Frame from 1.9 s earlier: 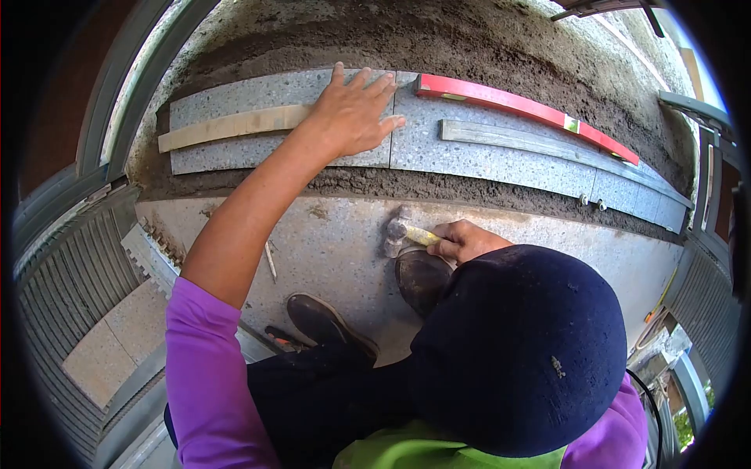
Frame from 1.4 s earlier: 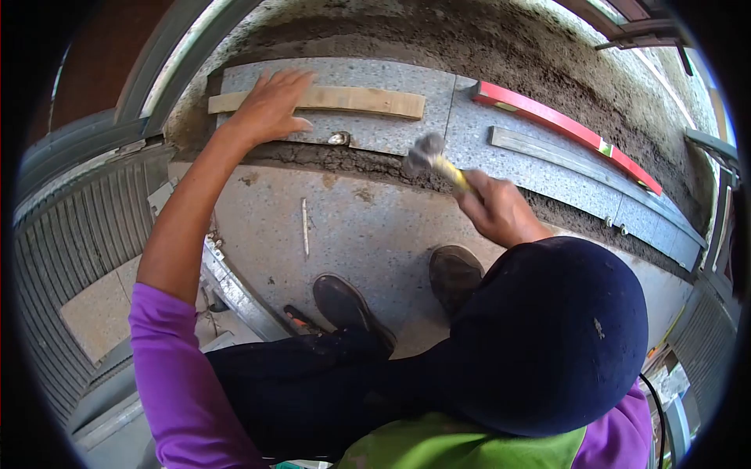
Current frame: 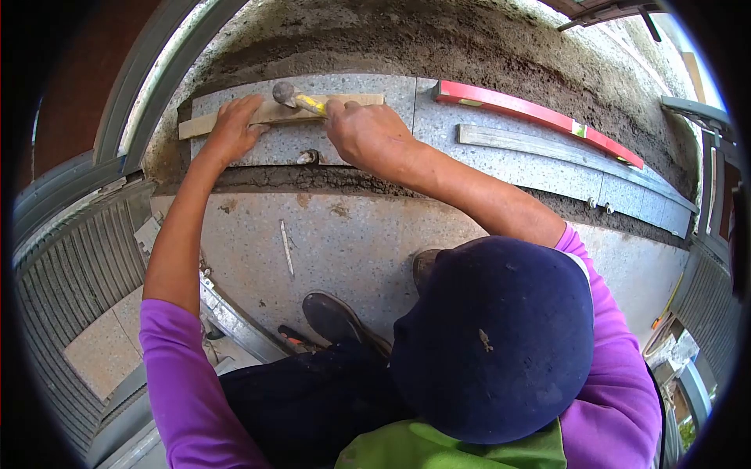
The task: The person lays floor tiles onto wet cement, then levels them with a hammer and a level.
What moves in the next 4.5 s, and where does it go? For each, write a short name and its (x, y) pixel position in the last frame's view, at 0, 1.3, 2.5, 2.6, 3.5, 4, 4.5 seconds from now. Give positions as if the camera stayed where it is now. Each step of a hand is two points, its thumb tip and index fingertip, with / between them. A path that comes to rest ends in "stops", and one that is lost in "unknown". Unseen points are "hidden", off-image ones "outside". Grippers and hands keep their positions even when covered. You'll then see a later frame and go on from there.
hammer with yellow and black handle: (317, 107) (325, 113) (275, 115) (265, 117) (346, 213) (390, 255) (410, 259)
left hand: (256, 128)/(259, 97) (259, 127)/(259, 96) (246, 134)/(244, 104) (248, 134)/(246, 106) (248, 130)/(242, 99) (228, 154)/(221, 134) (238, 160)/(235, 149)
right hand: (334, 124)/(342, 116) (345, 134)/(352, 130) (290, 131)/(302, 122) (283, 130)/(294, 120) (353, 230)/(357, 224) (401, 262)/(411, 250) (531, 115)/(535, 105)

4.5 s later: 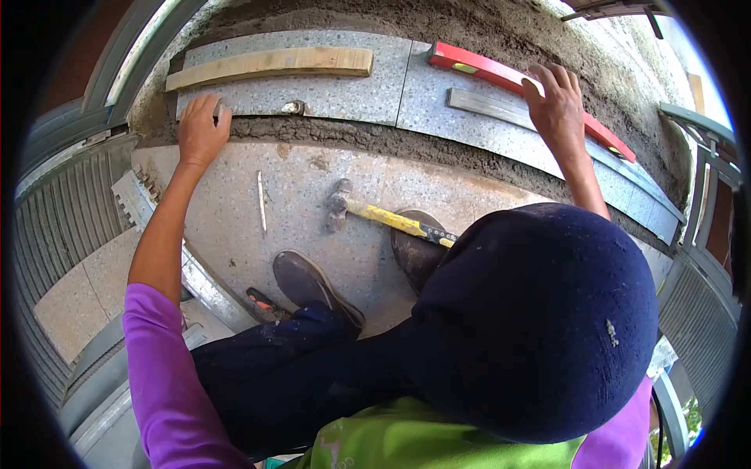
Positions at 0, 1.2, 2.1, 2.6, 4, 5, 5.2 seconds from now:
red spirit level: (544, 93) (532, 87) (537, 94) (550, 100) (512, 134) (527, 129) (525, 128)
left hand: (223, 106)/(222, 95) (396, 59)/(405, 29) (383, 76)/(385, 60) (431, 119)/(430, 99) (224, 129)/(224, 109) (224, 133)/(219, 118) (225, 124)/(225, 99)
right hand: (526, 81)/(530, 73) (545, 96)/(542, 87) (555, 107)/(552, 93) (575, 118)/(577, 102) (543, 158)/(541, 137) (552, 155)/(552, 135) (545, 150)/(551, 131)

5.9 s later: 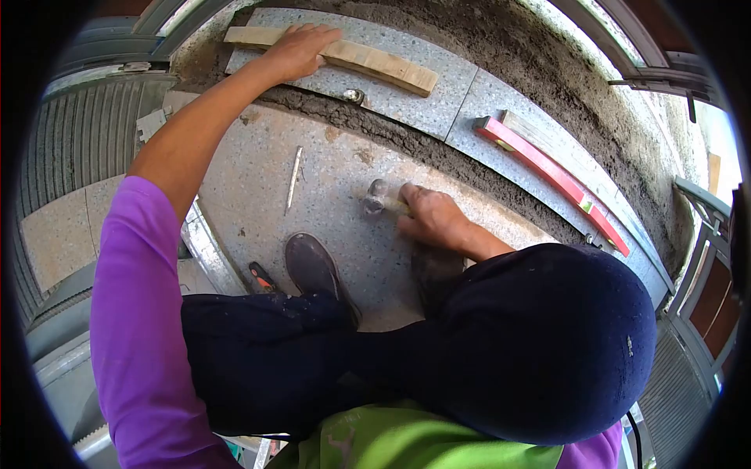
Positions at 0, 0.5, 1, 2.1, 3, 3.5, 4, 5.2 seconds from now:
hammer with yellow and black handle: (406, 210) (393, 62) (362, 49) (359, 58) (348, 57) (349, 54) (356, 48) (358, 54)
left hand: (317, 58)/(337, 32) (302, 52)/(317, 26) (301, 51)/(322, 25) (300, 55)/(315, 25) (290, 60)/(309, 33) (292, 65)/(301, 44) (292, 65)/(303, 44) (296, 65)/(308, 41)
right hand: (405, 218)/(406, 197) (388, 79)/(389, 49) (363, 62)/(370, 55) (369, 81)/(375, 66) (362, 88)/(365, 73) (358, 86)/(362, 72) (360, 83)/(365, 63) (368, 87)/(370, 74)

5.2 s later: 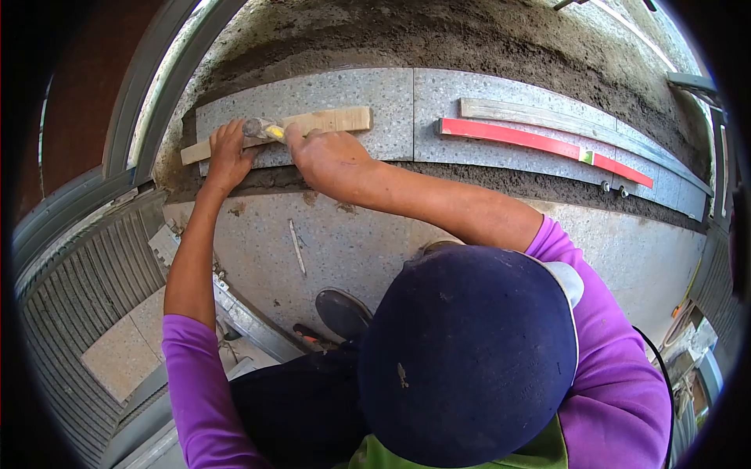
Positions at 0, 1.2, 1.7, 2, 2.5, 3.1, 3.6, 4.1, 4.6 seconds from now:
hammer with yellow and black handle: (280, 134) (298, 141) (410, 257) (426, 257) stops
wooden block: (272, 128) (272, 127) (271, 133) (243, 168) (258, 253) (251, 272) (249, 272) (236, 274) (201, 185)
red spirit level: (556, 147) (556, 147) (556, 147) (556, 147) (556, 147) (541, 141) (525, 143) (523, 141) (543, 114)
left hand: (252, 149)/(249, 125) (256, 144)/(249, 116) (254, 141)/(244, 113) (219, 175)/(213, 146) (228, 262)/(226, 241) (230, 279)/(228, 258) (229, 281)/(229, 256) (230, 278)/(227, 254) (208, 175)/(205, 140)
right hand: (308, 155)/(303, 142) (325, 166)/(321, 150) (407, 270)/(402, 259) (414, 237)/(418, 213) (423, 186)/(420, 156) (533, 150)/(527, 130) (516, 155)/(509, 135) (528, 158)/(526, 133) (562, 142)/(568, 121)

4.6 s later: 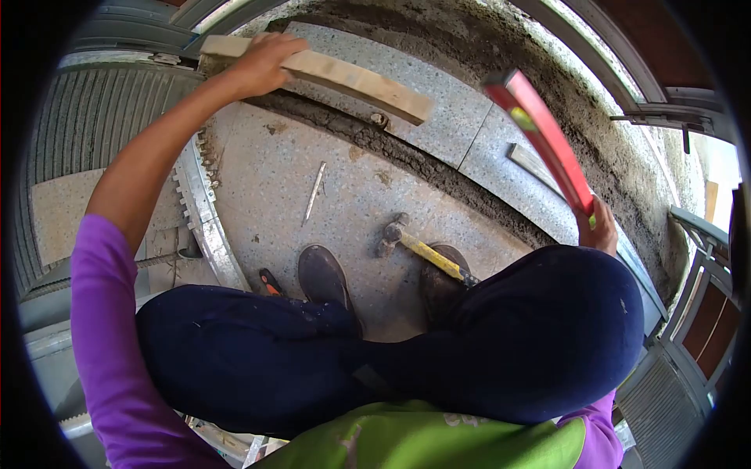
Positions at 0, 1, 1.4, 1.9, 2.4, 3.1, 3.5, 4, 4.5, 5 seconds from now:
wooden block: (319, 68) (393, 77) stops
red spirit level: (571, 185) (376, 37) (358, 37) (366, 46) (365, 47) (387, 51) (395, 55) (389, 53) stops
left hand: (285, 77)/(306, 46) (275, 62)/(269, 37) (280, 50)/(276, 36) (289, 55)/(286, 47) (289, 59)/(287, 52) (308, 34)/(318, 16) (316, 40)/(328, 15) (320, 46)/(323, 7) (318, 45)/(321, 3) (313, 44)/(316, 4)
right hand: (580, 209)/(590, 197) (387, 40)/(391, 39) (362, 38)/(368, 38) (375, 49)/(380, 46) (370, 52)/(383, 41) (495, 114)/(500, 108) (498, 121)/(504, 111) (486, 118)/(495, 98) (482, 115)/(493, 95) (478, 112)/(490, 92)

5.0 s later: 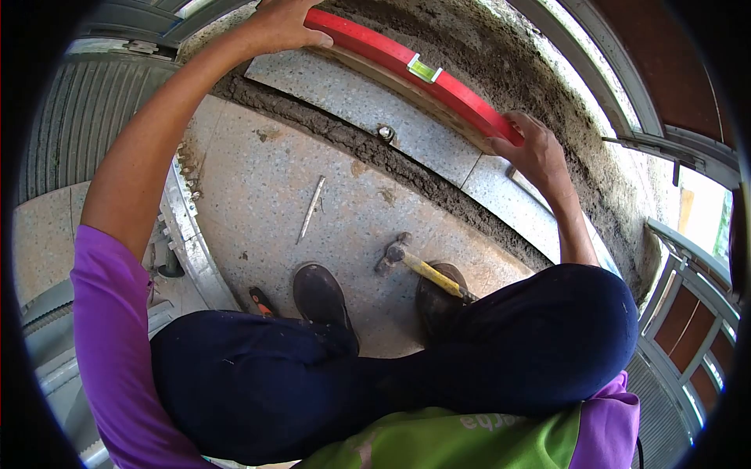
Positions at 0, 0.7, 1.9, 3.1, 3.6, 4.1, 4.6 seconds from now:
hammer with yellow and black handle: (428, 272) (428, 272) (428, 272) (489, 210) (455, 137) (495, 144) (528, 151)
wooden block: (411, 91) (411, 91) (426, 92) (391, 90) (410, 114) (404, 100) (398, 86)
red spirit level: (421, 72) (427, 71) (569, 247) (575, 262) stops
left hand: (326, 43)/outside (327, 45)/outside (408, 100)/(440, 69) (377, 99)/(402, 74) (381, 101)/(399, 80) unknown
right hand: (497, 141)/(508, 119) (463, 111)/(475, 100) (582, 273)/(587, 263) (468, 210)/(474, 192) (455, 135)/(458, 129) unknown

